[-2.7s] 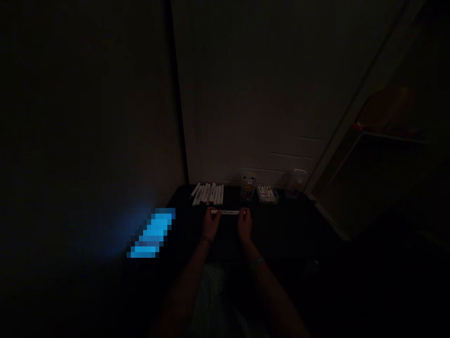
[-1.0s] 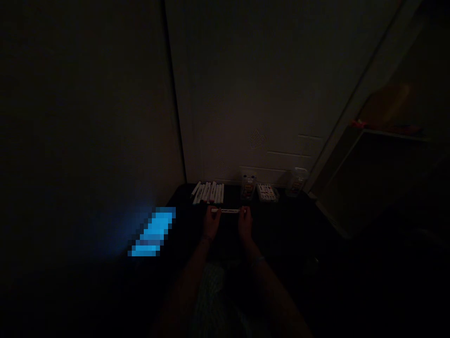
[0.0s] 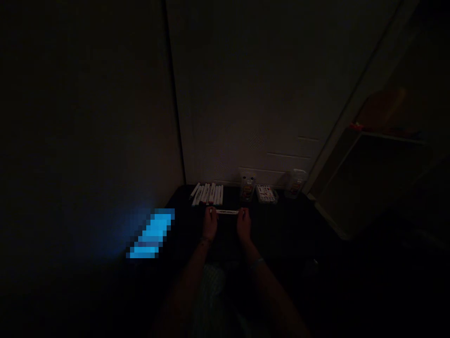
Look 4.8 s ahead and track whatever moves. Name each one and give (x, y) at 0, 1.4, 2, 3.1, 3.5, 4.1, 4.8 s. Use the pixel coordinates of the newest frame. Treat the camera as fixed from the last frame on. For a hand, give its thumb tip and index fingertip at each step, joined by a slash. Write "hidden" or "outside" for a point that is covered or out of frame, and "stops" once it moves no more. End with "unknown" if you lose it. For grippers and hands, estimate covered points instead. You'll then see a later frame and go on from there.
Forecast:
right hand: (243, 211)/(239, 212) (244, 211)/(240, 212) (245, 211)/(240, 212) (246, 211)/(241, 211) (248, 211)/(246, 208) stops

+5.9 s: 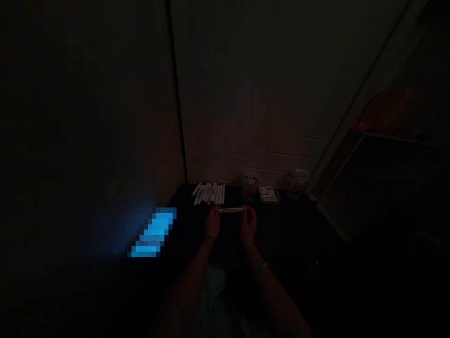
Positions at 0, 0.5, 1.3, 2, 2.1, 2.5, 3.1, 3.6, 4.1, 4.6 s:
white marker pen: (231, 209) (224, 215) (223, 218) (213, 213) (212, 213) (216, 213) (226, 216) (227, 216) (227, 217) (223, 210)
right hand: (246, 211)/(244, 207) (225, 224)/(223, 219) (220, 230)/(218, 223) (223, 219)/(220, 215) (221, 221)/(218, 219) (220, 222)/(220, 217) (232, 218)/(228, 211) (231, 218)/(227, 212) (233, 218)/(230, 214) (228, 216)/(227, 211)

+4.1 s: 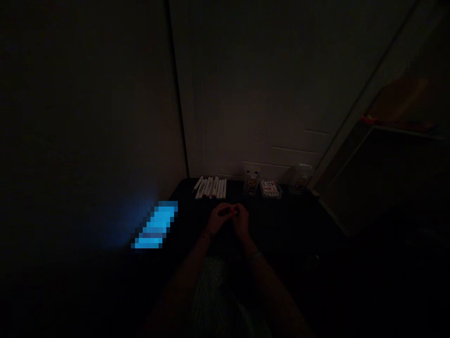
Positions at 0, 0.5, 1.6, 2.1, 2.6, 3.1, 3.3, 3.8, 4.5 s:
white marker pen: (229, 211) (225, 204) (227, 202) (228, 205) (229, 204) (229, 203) (230, 202) (255, 181) (261, 162)
left hand: (234, 213)/(234, 207) (226, 206)/(226, 203) (210, 200)/(213, 197) (213, 201)/(217, 199) (214, 201)/(218, 200) (214, 201)/(217, 198) (214, 200)/(217, 199) (218, 202)/(221, 204) (223, 204)/(225, 207)

